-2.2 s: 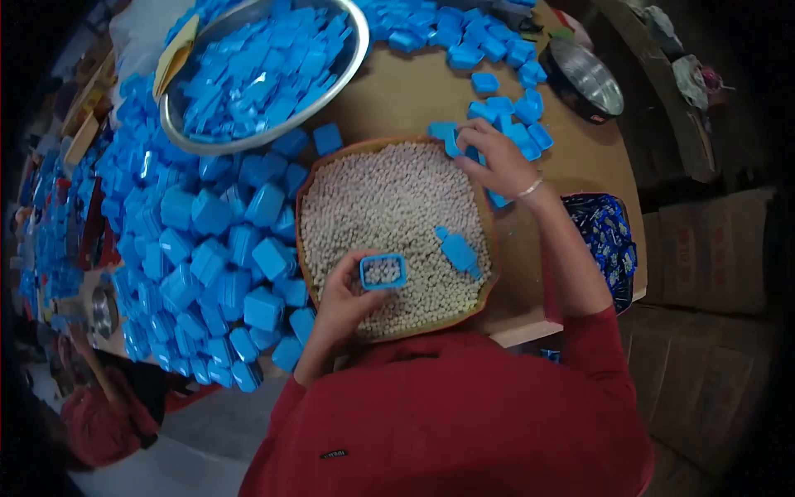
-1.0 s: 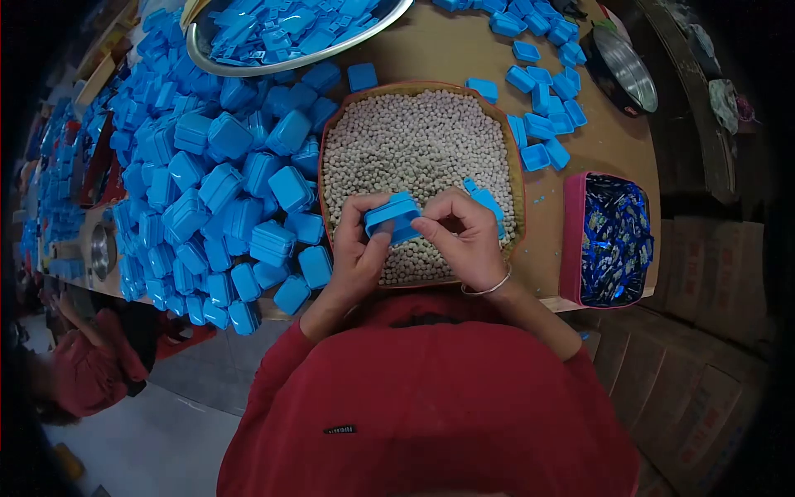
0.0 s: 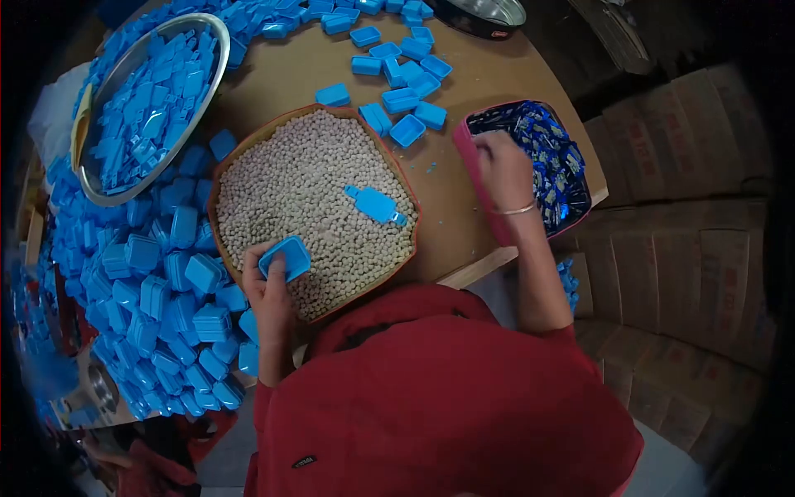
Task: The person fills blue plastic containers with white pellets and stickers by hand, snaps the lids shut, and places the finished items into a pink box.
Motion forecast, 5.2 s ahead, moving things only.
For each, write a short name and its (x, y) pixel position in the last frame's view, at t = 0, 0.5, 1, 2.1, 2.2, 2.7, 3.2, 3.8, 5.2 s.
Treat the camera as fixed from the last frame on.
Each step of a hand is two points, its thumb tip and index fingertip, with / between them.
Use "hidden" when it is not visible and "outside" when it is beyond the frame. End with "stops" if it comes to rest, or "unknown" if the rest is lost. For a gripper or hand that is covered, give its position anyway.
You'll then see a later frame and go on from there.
flat blue lid with tabs: (375, 205) (375, 205) (375, 205) hidden hidden (362, 210) (310, 233) (296, 256) (299, 260)
shiny blue foil packet: hidden hidden (401, 164) (294, 252) (291, 255) (289, 249) (288, 250) hidden hidden
left hand: (279, 254)/(277, 245) (283, 252)/(285, 237) (284, 253)/(285, 237) (268, 249)/(280, 224) (270, 251)/(281, 226) (285, 251)/(283, 230) (301, 264)/(288, 231) (310, 276)/(296, 236) (302, 283)/(282, 236)
right hand: (470, 154)/(470, 144) (509, 161)/(508, 152) (422, 152)/(420, 144) (305, 239)/(300, 228) (295, 237)/(297, 223) (369, 221)/(368, 207) (331, 246)/(313, 232) (314, 267)/(291, 259) (302, 260)/(290, 227)

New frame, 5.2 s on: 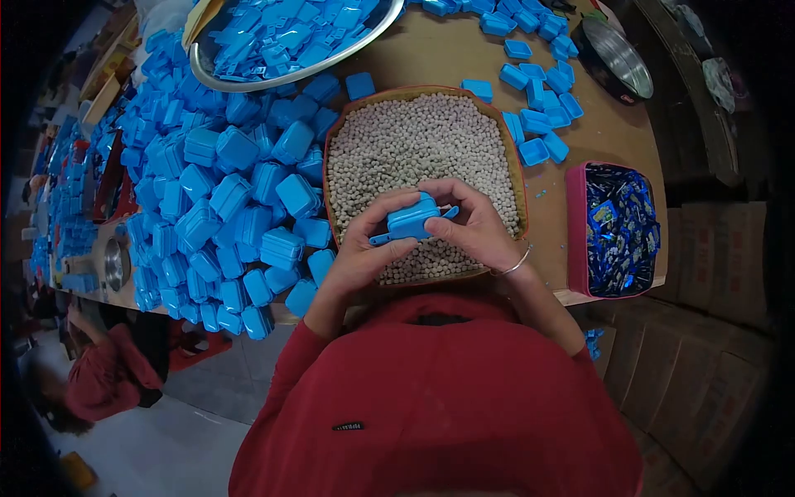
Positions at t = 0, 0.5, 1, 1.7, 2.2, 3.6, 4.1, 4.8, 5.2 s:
blue plastic container half: (416, 203) (406, 221) (413, 246) (399, 216) (410, 234) (401, 253) (405, 253) (394, 233) (403, 222)
blue plastic container half: (412, 215) (408, 239) (416, 268) (402, 233) (400, 237) (405, 245) (409, 245) (398, 247) (410, 244)
flat blue lid with tabs: (412, 224) (409, 253) (417, 281) (405, 243) (393, 238) (411, 231) (416, 233) (403, 256) (415, 255)
left hand: (414, 246)/(413, 195) (414, 267)/(404, 206) (421, 302)/(413, 223) (393, 257)/(390, 194) (375, 225)/(397, 207) (425, 271)/(415, 216) (423, 271)/(419, 214) (415, 273)/(400, 211) (415, 276)/(395, 209)
right hand: (426, 225)/(421, 190) (425, 262)/(423, 207) (437, 292)/(437, 233) (413, 255)/(409, 201) (401, 267)/(411, 199) (428, 257)/(408, 213) (431, 259)/(410, 217) (428, 266)/(409, 250) (425, 276)/(431, 192)

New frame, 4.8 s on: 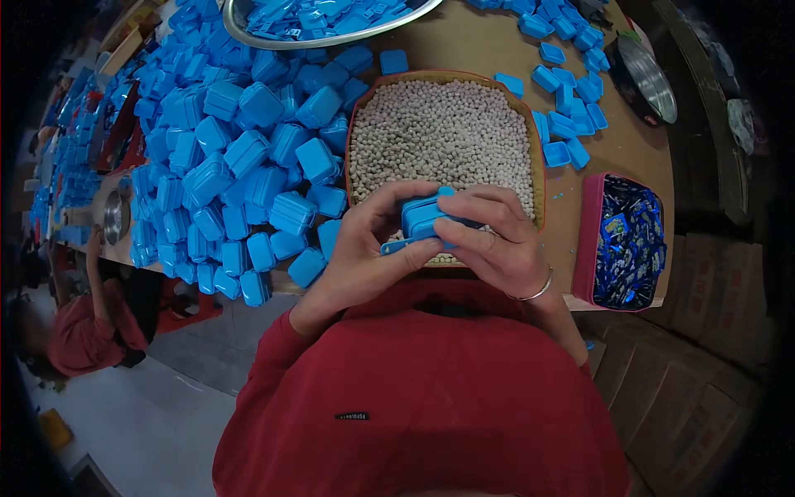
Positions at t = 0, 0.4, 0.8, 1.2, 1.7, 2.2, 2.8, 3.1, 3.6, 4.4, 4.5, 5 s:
blue plastic container half: (422, 206) (435, 195) (439, 185) (451, 192) (438, 203) (432, 227) (447, 259) (444, 214) (426, 179) (444, 217) (444, 217) (446, 227)
blue plastic container half: (425, 221) (439, 218) (438, 202) (444, 208) (433, 217) (421, 251) (440, 290) (436, 231) (434, 197) (436, 246) stops
flat blue lid with tabs: (429, 231) (443, 231) (441, 217) (438, 217) (437, 226) (419, 263) (443, 305) (433, 240) (436, 206) (432, 258) stops
left hand: (440, 250)/(431, 185) (440, 253)/(428, 181) (434, 239)/(422, 180) (449, 229)/(436, 178) (445, 219)/(429, 185) (453, 272)/(432, 218) (467, 280)/(463, 271) (466, 247)/(445, 202) (444, 213)/(428, 161) (457, 239)/(453, 220) (458, 241)/(450, 225) (458, 246)/(451, 224)
right hand: (450, 246)/(438, 224) (449, 254)/(467, 169) (438, 243)/(452, 171) (442, 231)/(459, 181) (438, 236)/(454, 210) (460, 258)/(468, 246) (465, 272)/(484, 265) (464, 266)/(469, 206) (449, 231)/(462, 182) (462, 248)/(485, 248) (462, 249)/(485, 249) (466, 244)/(476, 247)

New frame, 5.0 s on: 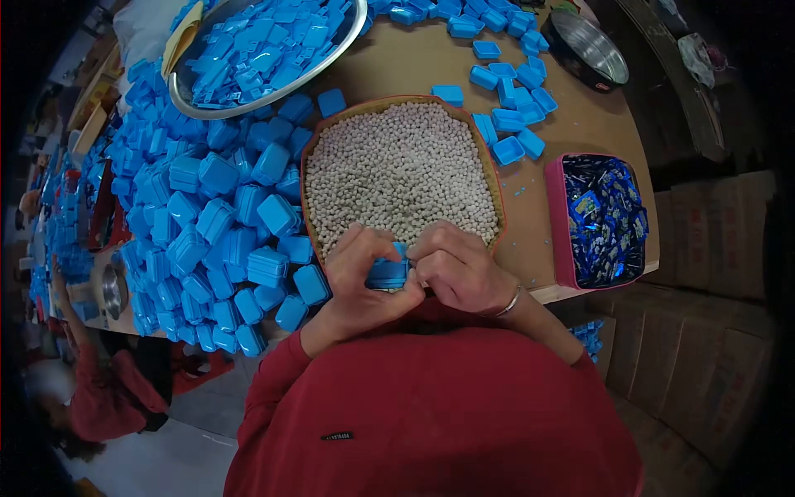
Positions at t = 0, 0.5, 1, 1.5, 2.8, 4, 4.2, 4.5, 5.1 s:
blue plastic container half: (389, 257) (397, 261) (399, 269) (368, 102) (360, 83) stops
blue plastic container half: (386, 275) (391, 284) (393, 290) (364, 115) (361, 89) stops
blue plastic container half: (483, 77) (483, 77) (483, 77) (483, 77) (347, 237) (390, 229) (395, 237) (397, 235) (398, 243)
left hand: (409, 270)/(393, 254) (417, 276)/(394, 262) (416, 286)/(397, 272) (372, 76)/(366, 79) (333, 229)/(343, 212) (363, 208)/(389, 210) (377, 214)/(399, 215) (371, 210)/(398, 215) (390, 231)/(397, 209)
right hand: (415, 267)/(423, 269) (421, 275)/(436, 281) (420, 282)/(432, 281) (533, 114)/(530, 109) (413, 262)/(399, 253) (432, 247)/(425, 239) (412, 237)/(403, 224) (452, 241)/(448, 238) (425, 220)/(423, 208)

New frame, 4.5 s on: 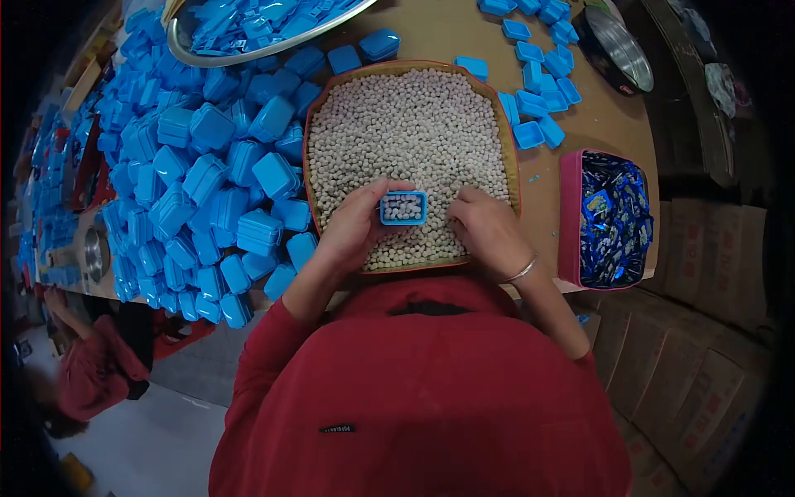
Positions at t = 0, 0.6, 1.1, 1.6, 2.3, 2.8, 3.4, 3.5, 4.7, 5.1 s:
blue plastic container half: (402, 207) (404, 217) (400, 196) (410, 204) (427, 209) (425, 211) (410, 208) (416, 203) (408, 195) (395, 194)
blue plastic container half: (471, 67) (471, 67) (488, 48) (442, 202) (448, 227) (442, 244) (423, 219) (429, 213) (414, 203) (397, 203)
shiny blue foil packet: hidden hidden hidden hidden hidden hidden (595, 191) (515, 197) (416, 211) (399, 204)
shiny blue foil packet: hidden hidden hidden hidden hidden hidden (600, 198) (524, 205) (500, 181) (453, 200)
left hand: (382, 180)/(410, 188) (400, 204)/(408, 181) (406, 216)/(402, 174) (414, 227)/(412, 185) (435, 261)/(440, 207) (432, 237)/(440, 219) (422, 208)/(425, 200) (427, 204)/(431, 196) (421, 211)/(412, 183) (400, 196)/(398, 183)
right hand: (463, 222)/(460, 218) (443, 198)/(444, 185) (481, 66)/(475, 31) (453, 223)/(447, 183) (473, 242)/(456, 216) (466, 252)/(467, 221) (591, 199)/(591, 195) (539, 202)/(538, 194) (523, 180)/(521, 175) (474, 185)/(471, 183)

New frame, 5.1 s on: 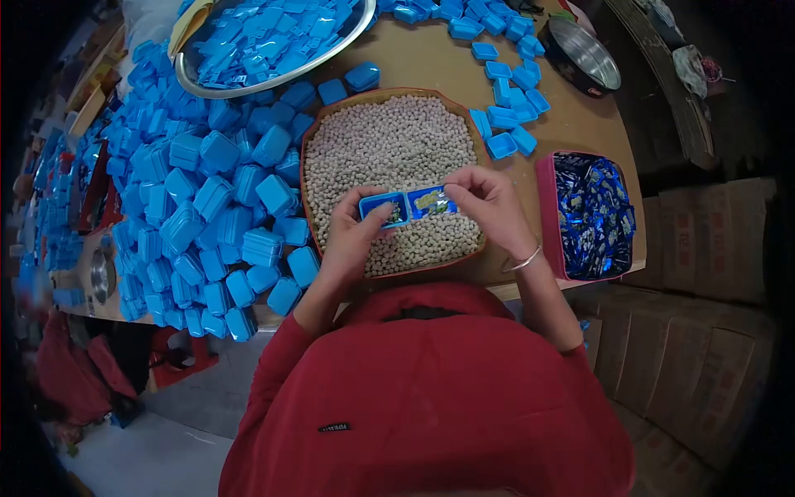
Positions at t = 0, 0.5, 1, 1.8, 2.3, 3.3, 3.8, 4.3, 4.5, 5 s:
blue plastic container half: (384, 209) (374, 210) (366, 210) (376, 205) (380, 204) (395, 219) (392, 218) (394, 186) (394, 188) (403, 195)
blue plastic container half: (384, 211) (376, 211) (366, 210) (376, 205) (380, 204) (400, 217) (398, 216) (391, 199) (393, 204) (398, 212)
shiny blue foil packet: (386, 212) (379, 212) (366, 210) (379, 205) (382, 203) hidden hidden hidden hidden hidden
shiny blue foil packet: (431, 201) (457, 190) stops
flat blue lid with tabs: hidden hidden hidden (407, 161) (421, 176) (401, 214) (399, 214) (392, 212) (395, 217) (397, 223)
left hand: (386, 204)/(384, 194) (377, 206)/(378, 194) (377, 210)/(369, 192) (385, 215)/(378, 187) (392, 229)/(380, 184) (413, 242)/(404, 190) (414, 243)/(403, 191) (388, 230)/(388, 185) (393, 235)/(394, 189) (406, 230)/(393, 169)
right hand: (449, 188)/(447, 187) (389, 189)/(395, 177) (299, 65)/(286, 57) (419, 180)/(419, 157) (436, 195)/(429, 169) (439, 234)/(423, 218) (437, 235)/(416, 217) (412, 228)/(405, 173) (413, 221)/(405, 175) (408, 220)/(412, 167)

